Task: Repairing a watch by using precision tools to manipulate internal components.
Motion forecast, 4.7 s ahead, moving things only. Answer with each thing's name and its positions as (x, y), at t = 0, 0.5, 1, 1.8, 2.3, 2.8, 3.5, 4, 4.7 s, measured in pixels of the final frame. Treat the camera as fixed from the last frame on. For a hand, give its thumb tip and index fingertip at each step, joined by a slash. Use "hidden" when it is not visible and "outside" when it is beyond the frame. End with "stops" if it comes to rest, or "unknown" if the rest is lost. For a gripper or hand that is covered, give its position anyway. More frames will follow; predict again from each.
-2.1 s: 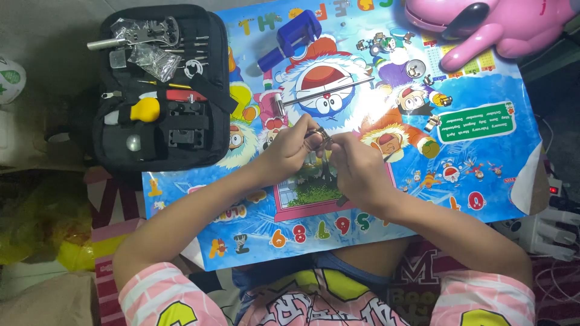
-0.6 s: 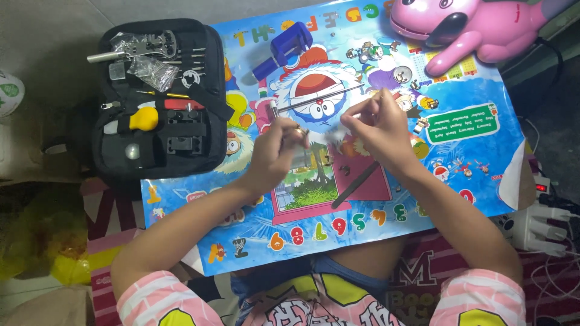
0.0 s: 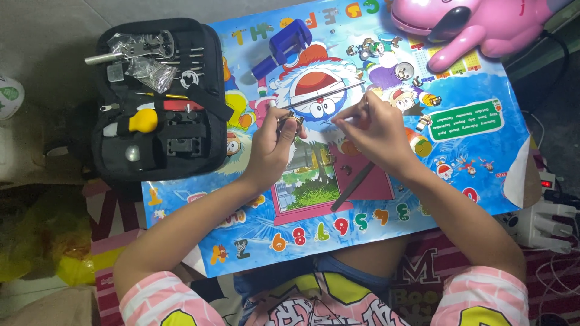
round metal watch case: (291, 122) (290, 122) (290, 118) (300, 125) (303, 112) (302, 108) (300, 106) (305, 107) (310, 109)
tiny dark watch link piece: (346, 169) hidden hidden (364, 114) (364, 115) (367, 107) stops
left hand: (291, 121)/(297, 126) (290, 118)/(295, 124) (291, 112)/(295, 120) (309, 129)/(307, 124) (308, 123)/(301, 96) (302, 114)/(307, 88) (299, 115)/(287, 100) (304, 115)/(293, 100) (311, 112)/(302, 99)
right hand: (339, 120)/(359, 121) (332, 158)/(337, 155) (348, 170)/(355, 146) (365, 123)/(383, 115) (364, 109)/(382, 119) (388, 85)/(417, 94) (386, 101)/(402, 120) (375, 110)/(390, 119) (385, 106)/(396, 106)

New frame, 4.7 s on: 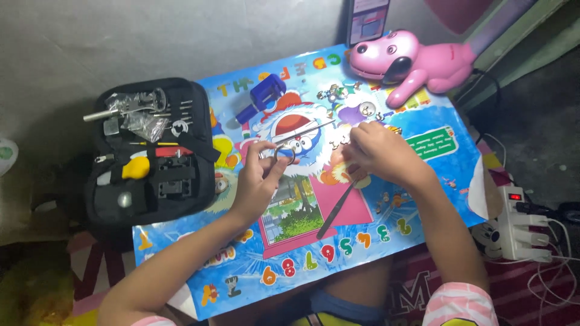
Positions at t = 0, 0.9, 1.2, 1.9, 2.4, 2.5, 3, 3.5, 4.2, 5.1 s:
round metal watch case: (285, 155) (286, 159) (277, 162) (287, 173) (294, 177) (293, 177) (277, 172) (289, 177) (291, 180) (285, 170)
left hand: (285, 158)/(278, 147) (284, 164)/(281, 151) (282, 162)/(276, 153) (294, 176)/(295, 169) (293, 176)/(303, 168) (291, 174)/(303, 170) (280, 165)/(284, 168) (297, 183)/(294, 171) (300, 186)/(296, 174) (289, 171)/(286, 166)
right hand: (351, 148)/(359, 147) (340, 146)/(340, 143) (336, 147)/(338, 145) (311, 186)/(308, 175) (315, 175)/(308, 169) (322, 169)/(312, 166) (321, 174)/(317, 164) (307, 184)/(307, 175) (315, 178)/(306, 172) (316, 175)/(307, 173)

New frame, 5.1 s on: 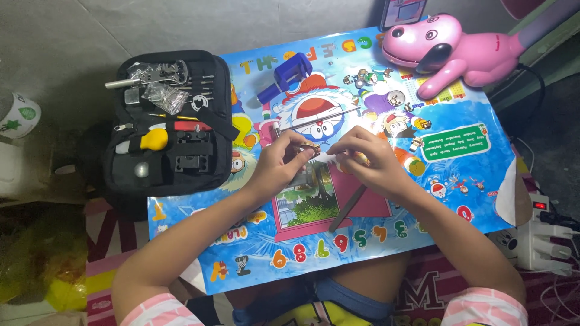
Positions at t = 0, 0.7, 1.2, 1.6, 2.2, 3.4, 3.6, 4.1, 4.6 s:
round metal watch case: (307, 149) (308, 153) (314, 159) (314, 160) (309, 161) (308, 161) (308, 162) (310, 171) (309, 175)
left hand: (312, 150)/(309, 146) (320, 160)/(310, 147) (323, 169)/(317, 157) (321, 168)/(316, 156) (317, 169)/(299, 150) (318, 168)/(295, 154) (318, 169)/(295, 154) (323, 177)/(304, 163) (323, 177)/(305, 167)
right hand: (340, 157)/(330, 153) (328, 167)/(328, 147) (332, 160)/(330, 145) (330, 164)/(327, 150) (327, 166)/(326, 154) (337, 154)/(340, 148) (338, 149)/(342, 148) (338, 157)/(340, 163) (338, 165)/(334, 168)

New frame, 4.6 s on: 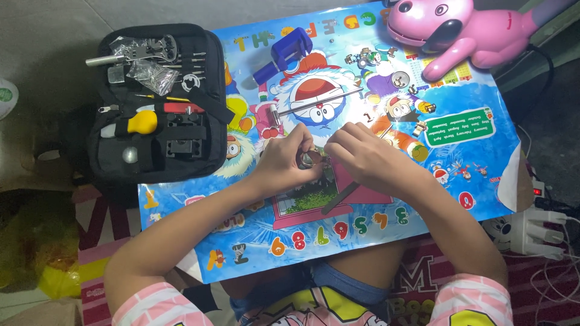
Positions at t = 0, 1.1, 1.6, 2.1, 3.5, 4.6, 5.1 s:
round metal watch case: (308, 159) (309, 158) (307, 151) (308, 153) (309, 151) (307, 148) (311, 146)
right hand: (338, 149)/(334, 152) (332, 150)/(335, 149) (327, 145)/(323, 143) (327, 147)/(325, 147) (327, 141)/(324, 141) (326, 137)/(325, 135) (321, 135)/(325, 135)

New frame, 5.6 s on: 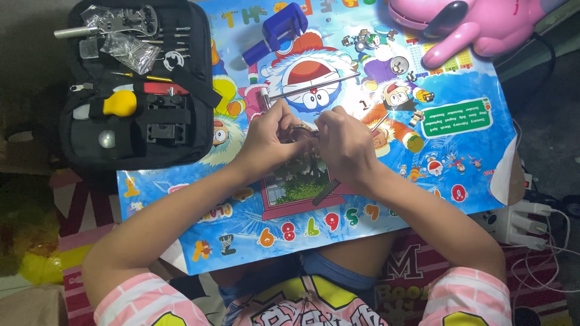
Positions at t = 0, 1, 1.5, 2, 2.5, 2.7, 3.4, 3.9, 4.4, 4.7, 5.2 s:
round metal watch case: (301, 132) (298, 136) (296, 139) (296, 141) (295, 140) (294, 134) (300, 128) (301, 134) (301, 141) (305, 153) (305, 151)
left hand: (317, 142)/(286, 130) (314, 143)/(286, 133) (313, 148)/(286, 139) (311, 149)/(289, 138) (307, 152)/(289, 138) (306, 141)/(283, 129) (309, 132)/(290, 121) (318, 144)/(316, 129) (319, 144)/(315, 139) (316, 155)/(314, 151) (313, 158)/(313, 153)
right hand: (311, 123)/(319, 117) (328, 117)/(324, 124) (322, 126)/(318, 131) (318, 131)/(314, 136) (313, 137)/(311, 138) (309, 140)/(308, 131) (317, 134)/(313, 124) (321, 133)/(325, 135) (326, 131)/(324, 132) (342, 92)/(330, 69) (323, 91)/(329, 79)

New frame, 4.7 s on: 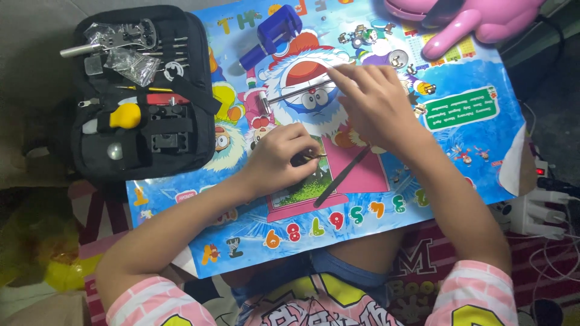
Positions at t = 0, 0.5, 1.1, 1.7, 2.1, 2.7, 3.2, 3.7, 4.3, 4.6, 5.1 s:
round metal watch case: (306, 156) (306, 154) (301, 148) (296, 142) (296, 142) (296, 142) (296, 144) (295, 147) stops
small metal watchmaker's hammer: (307, 89) (314, 96) (330, 80) (356, 141) (354, 140) (360, 134) (360, 136) (350, 143) (357, 153) (348, 153) (343, 158)
left hand: (318, 157)/(315, 154) (315, 160)/(315, 155) (313, 151)/(311, 146) (310, 144)/(305, 139) (310, 144)/(304, 141) (311, 141)/(303, 141) (314, 144)/(302, 143) (308, 147)/(302, 146) (310, 147)/(303, 146) stops
right hand: (342, 92)/(326, 70) (321, 92)/(327, 80) (352, 80)/(345, 78) (374, 135)/(375, 139) (370, 133)/(371, 133) (376, 132)/(369, 129) (376, 132)/(370, 133) (359, 143)/(366, 145) (366, 149)/(363, 152) (363, 147)/(361, 152) (360, 151)/(354, 153)

